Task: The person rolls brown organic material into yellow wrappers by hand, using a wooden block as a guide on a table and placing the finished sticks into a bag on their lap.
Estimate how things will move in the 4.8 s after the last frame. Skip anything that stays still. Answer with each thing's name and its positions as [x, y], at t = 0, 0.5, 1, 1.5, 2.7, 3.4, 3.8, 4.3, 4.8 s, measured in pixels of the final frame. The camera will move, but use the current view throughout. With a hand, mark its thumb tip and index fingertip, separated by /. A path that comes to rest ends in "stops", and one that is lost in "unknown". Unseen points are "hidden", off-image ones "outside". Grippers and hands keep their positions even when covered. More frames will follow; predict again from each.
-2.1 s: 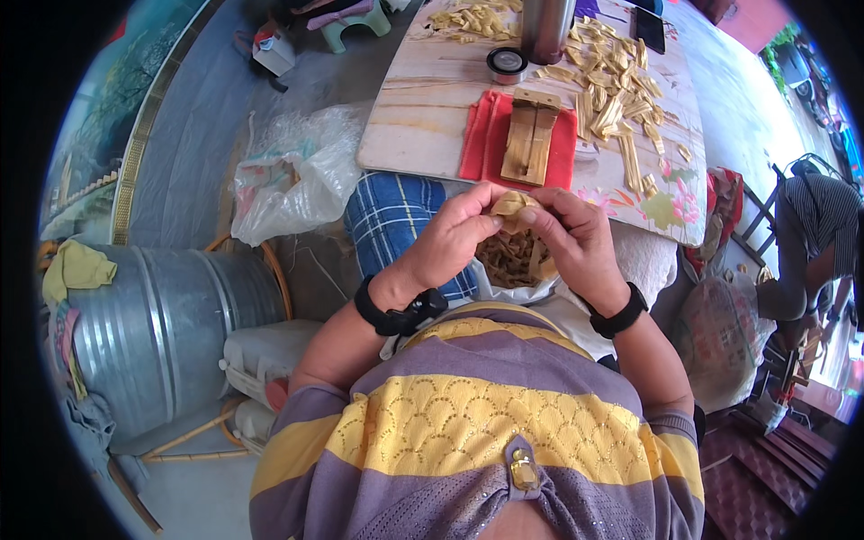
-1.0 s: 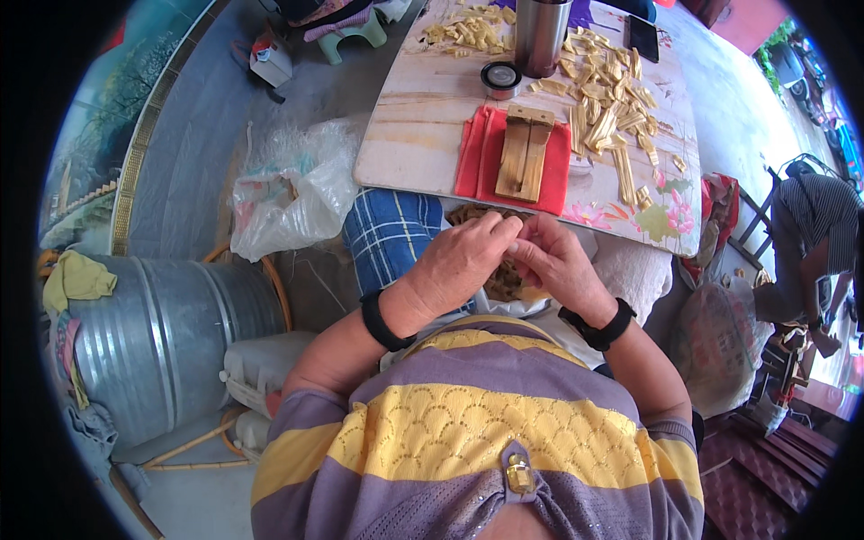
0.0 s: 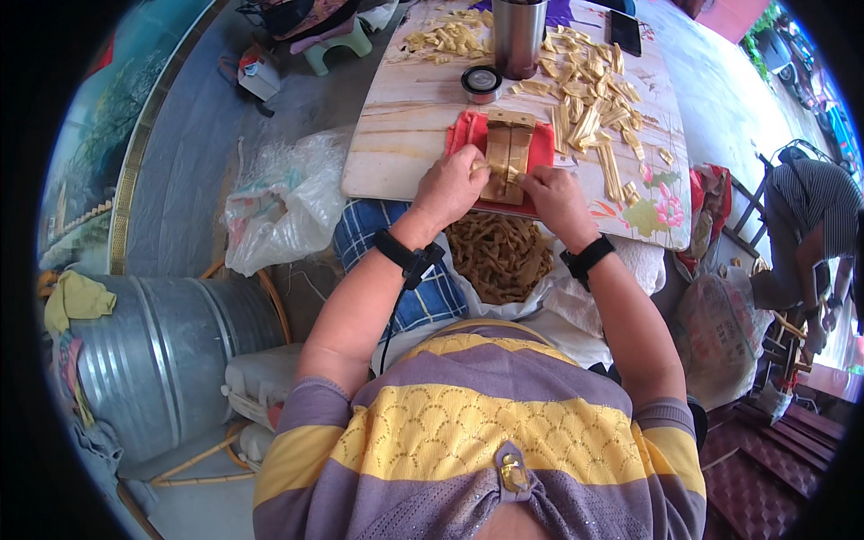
long yellow tofu-skin strip: [513, 174] [468, 252] [500, 228] [493, 249] [516, 235] [481, 229] [487, 217] [510, 165] [521, 179]
left hand: [488, 166]/[481, 160] [484, 229]/[510, 244] [489, 244]/[494, 227] [486, 234]/[489, 223] [482, 239]/[479, 236] [476, 217]/[469, 204] [480, 196]/[486, 185] [488, 160]/[489, 160] [474, 213]/[475, 196]
right hand: [524, 175]/[531, 186] [474, 272]/[476, 253] [501, 221]/[505, 222] [505, 228]/[491, 250] [561, 195]/[549, 212] [488, 236]/[490, 253] [493, 227]/[496, 239] [527, 165]/[526, 182] [533, 194]/[535, 197]

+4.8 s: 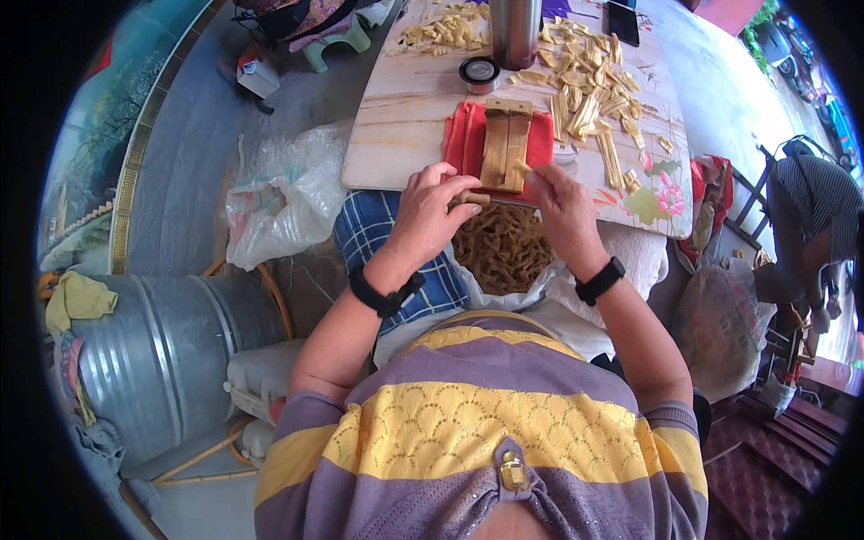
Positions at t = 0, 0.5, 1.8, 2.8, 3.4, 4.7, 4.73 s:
long yellow tofu-skin strip: [521, 167] [478, 223] [493, 212] [480, 238] [508, 155] [485, 218] [483, 223]
left hand: [475, 202]/[476, 185] [487, 218]/[506, 220] [489, 213]/[484, 223] [468, 226]/[474, 219] [487, 152]/[490, 153] [470, 223]/[485, 198] [471, 223]/[485, 198]
right hand: [533, 183]/[536, 186] [478, 245]/[471, 241] [507, 214]/[492, 212] [483, 250]/[492, 254] [526, 158]/[530, 181] [493, 206]/[493, 210] [493, 205]/[492, 211]

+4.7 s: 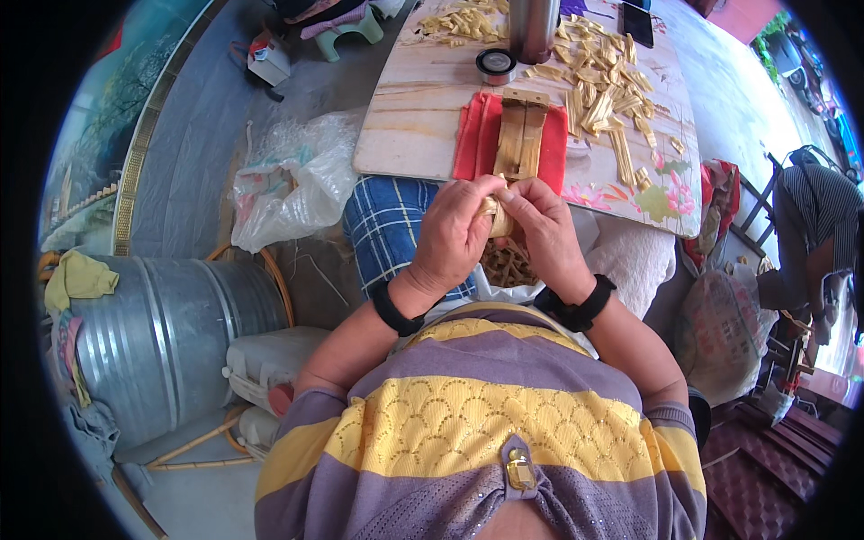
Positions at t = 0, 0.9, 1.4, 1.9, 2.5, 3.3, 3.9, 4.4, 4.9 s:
long yellow tofu-skin strip: [497, 211] [507, 205] [516, 207] [496, 239] [484, 148] [499, 216] stops
left hand: [485, 211]/[500, 186] [498, 203]/[499, 210] [489, 202]/[484, 213] [488, 227]/[487, 223] [477, 181]/[508, 182] [506, 228]/[514, 228] [493, 206]/[502, 188] [497, 218]/[505, 202] [493, 208]/[496, 201]
right hand: [507, 193]/[505, 200] [513, 221]/[501, 204] [539, 223]/[544, 230] [496, 254]/[503, 256] [497, 201]/[489, 217] [508, 224]/[505, 213] [509, 207]/[510, 216] [512, 228]/[503, 226] [513, 231]/[504, 217]

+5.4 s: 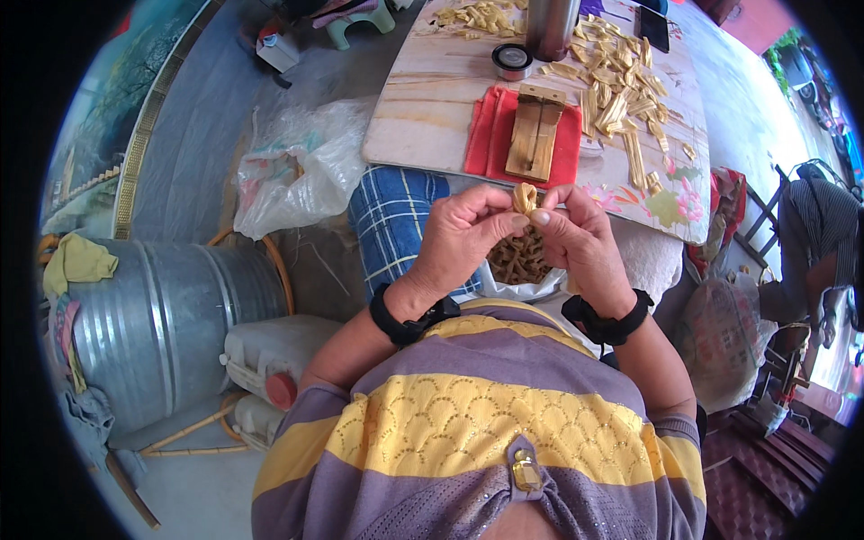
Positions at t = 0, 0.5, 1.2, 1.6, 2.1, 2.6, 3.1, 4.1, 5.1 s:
long yellow tofu-skin strip: [525, 200] [512, 209] [529, 161] [532, 140] [550, 171] [537, 156] [538, 147] [639, 167] hidden
small yellow tofu-skin knot: hidden hidden hidden hidden [489, 148] [493, 142] [509, 130] [466, 180] [471, 298]
left hand: [520, 216]/[522, 207] [492, 210]/[500, 182] [518, 158]/[522, 161] [518, 139]/[514, 140] [520, 154]/[507, 165] [525, 146]/[527, 148] [522, 137]/[521, 137] [512, 175]/[516, 192] [489, 318]/[473, 309]
right hand: [544, 211]/[548, 214] [550, 202]/[555, 209] [552, 161]/[555, 170] [552, 138]/[555, 148] [562, 158]/[545, 163] [552, 156]/[546, 162] [551, 145]/[550, 153] [634, 120]/[630, 137] [489, 303]/[497, 309]

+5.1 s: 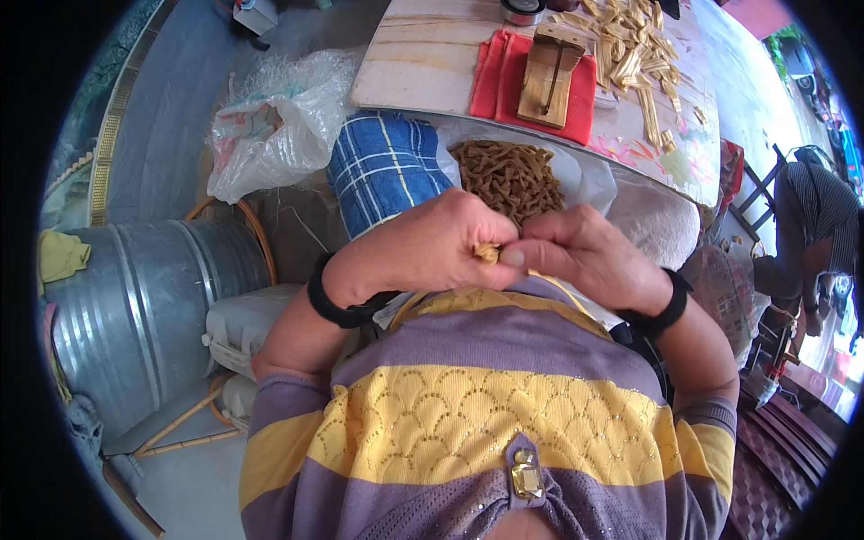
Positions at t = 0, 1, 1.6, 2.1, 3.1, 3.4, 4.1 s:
long yellow tofu-skin strip: hidden hidden hidden [559, 142] [564, 201] [490, 154] [667, 176]
left hand: [508, 275]/[489, 266] [484, 186]/[480, 175] [488, 189]/[483, 179] [471, 176]/[474, 172] [372, 119]/[390, 107] [501, 179]/[517, 185] [531, 186]/[530, 172]
right hand: [513, 257]/[518, 265] [492, 178]/[494, 174] [498, 213]/[497, 209] [588, 156]/[562, 142] [746, 176]/[705, 151] [534, 149]/[507, 175] [834, 167]/[823, 198]

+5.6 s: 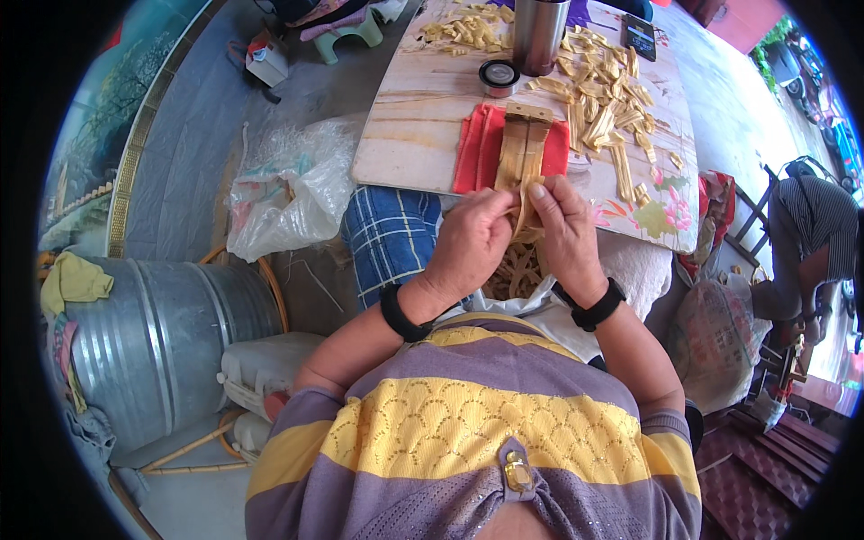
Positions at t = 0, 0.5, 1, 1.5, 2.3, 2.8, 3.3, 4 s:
long yellow tofu-skin strip: [527, 205] [502, 205] [517, 199] [512, 217] [519, 162] [544, 165] [495, 224] [501, 212]
left hand: [508, 218]/[522, 207] [494, 210]/[507, 201] [506, 205]/[512, 199] [494, 212]/[509, 183] [502, 157]/[505, 158] [491, 187]/[490, 172] [503, 213]/[521, 221] [503, 223]/[512, 214]
right hand: [531, 190]/[532, 202] [511, 222]/[513, 212] [521, 210]/[513, 212] [526, 231]/[528, 240] [538, 168]/[544, 184] [546, 181]/[552, 184] [500, 219]/[495, 227] [515, 218]/[515, 218]

